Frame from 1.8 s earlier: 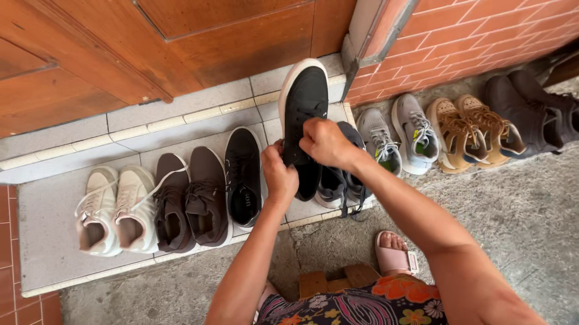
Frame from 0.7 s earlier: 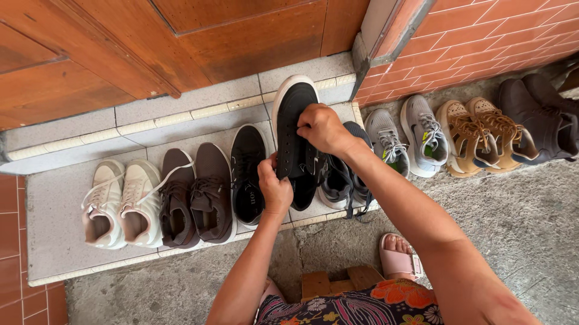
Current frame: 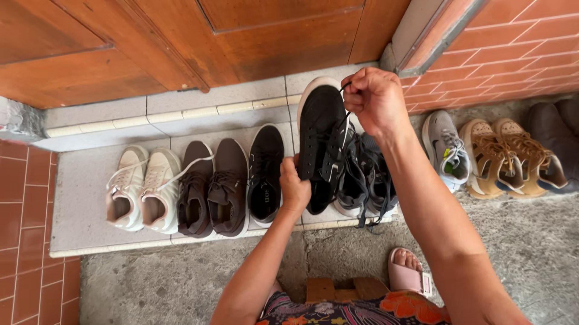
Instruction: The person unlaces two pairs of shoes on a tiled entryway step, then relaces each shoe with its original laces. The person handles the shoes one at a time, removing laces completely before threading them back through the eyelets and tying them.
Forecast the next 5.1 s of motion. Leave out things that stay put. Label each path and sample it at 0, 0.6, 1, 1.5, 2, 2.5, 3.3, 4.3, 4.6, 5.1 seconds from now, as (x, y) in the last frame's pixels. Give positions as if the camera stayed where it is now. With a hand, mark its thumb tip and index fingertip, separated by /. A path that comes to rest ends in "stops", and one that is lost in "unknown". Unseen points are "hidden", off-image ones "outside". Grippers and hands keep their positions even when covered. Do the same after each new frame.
black sneaker with white sole: (321, 143) (313, 144) (311, 143) (313, 146) (304, 148) (307, 147) (306, 141) (295, 143) (296, 139) (306, 147)
black shoelace: (339, 122) (329, 132) (319, 140) (322, 135) (327, 121) (313, 137) (311, 139) (300, 139) (303, 140) (313, 138)
left hand: (305, 168)/(298, 159) (298, 172)/(293, 160) (298, 170)/(293, 159) (295, 175)/(291, 161) (291, 174)/(286, 166) (293, 177)/(289, 162) (291, 173)/(287, 160) (284, 171)/(283, 162) (286, 169)/(281, 163) (293, 175)/(287, 161)
right hand: (360, 82)/(359, 84) (343, 125)/(345, 113) (323, 137)/(322, 126) (342, 111)/(341, 105) (369, 102)/(368, 91) (320, 132)/(317, 125) (312, 156)/(318, 155) (311, 164)/(310, 164) (311, 167)/(310, 162) (319, 115)/(319, 117)

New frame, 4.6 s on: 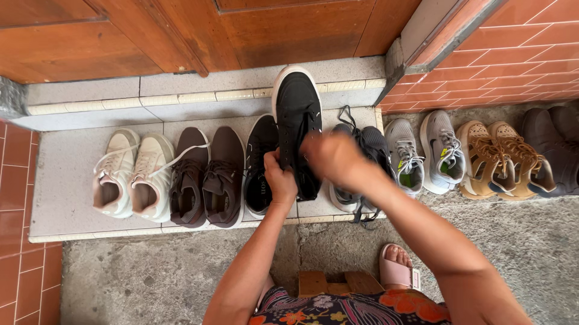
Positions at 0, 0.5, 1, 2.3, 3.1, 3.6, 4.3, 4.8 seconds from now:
black sneaker with white sole: (297, 132) (307, 141) (304, 141) (298, 137) (298, 138) (305, 137) (302, 136) (300, 149)
black shoelace: (305, 134) (315, 132) (359, 93) (322, 108) (311, 110) (372, 105) (311, 134) (319, 94)
right hand: (312, 161)/(311, 157) (322, 108)/(322, 111) (441, 53)/(449, 49) (352, 87)/(349, 87) (333, 96)/(332, 104) (466, 55)/(451, 75) (309, 124)/(307, 112) (340, 52)/(343, 48)

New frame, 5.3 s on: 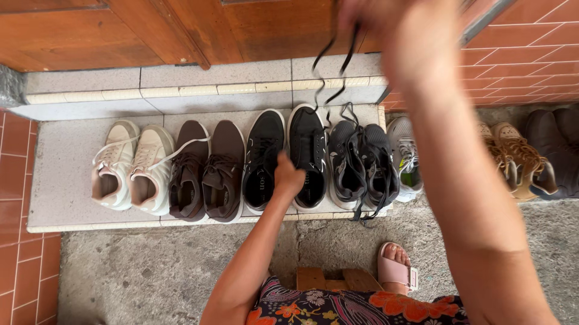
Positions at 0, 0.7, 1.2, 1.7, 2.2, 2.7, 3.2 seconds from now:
black shoelace: (311, 93) (297, 98) (320, 100) (333, 100) (325, 95) (339, 118) (332, 109)
left hand: (300, 168)/(284, 153) (313, 89)/(316, 100) (321, 162)/(290, 141) (315, 161)/(289, 146) (313, 117)/(315, 116) (307, 131)/(304, 140) (306, 136)/(298, 144)

